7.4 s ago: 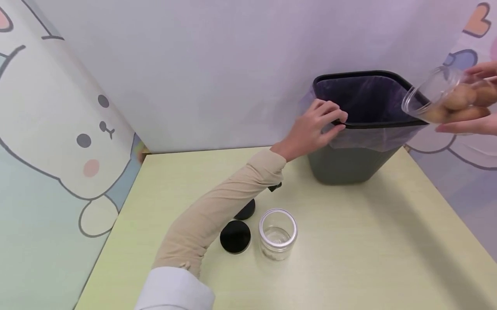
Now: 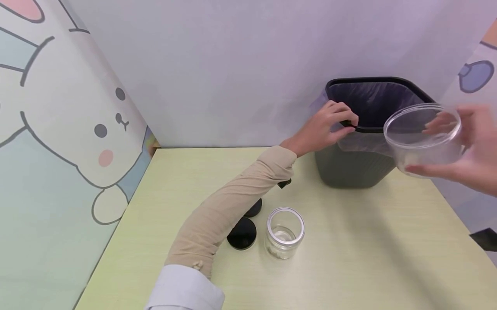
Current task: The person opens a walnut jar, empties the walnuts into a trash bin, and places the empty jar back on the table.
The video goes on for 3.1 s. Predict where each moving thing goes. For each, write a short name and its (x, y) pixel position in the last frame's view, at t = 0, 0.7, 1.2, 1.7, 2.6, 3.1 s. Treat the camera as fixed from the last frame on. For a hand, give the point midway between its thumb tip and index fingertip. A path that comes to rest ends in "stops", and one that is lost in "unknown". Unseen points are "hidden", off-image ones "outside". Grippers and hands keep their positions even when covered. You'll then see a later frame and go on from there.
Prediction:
clear plastic jar: (424, 140) (390, 156) (367, 165) (345, 174) (319, 180) (307, 186)
right hand: (431, 143) (397, 162) (372, 170) (350, 178) (321, 183) (308, 189)

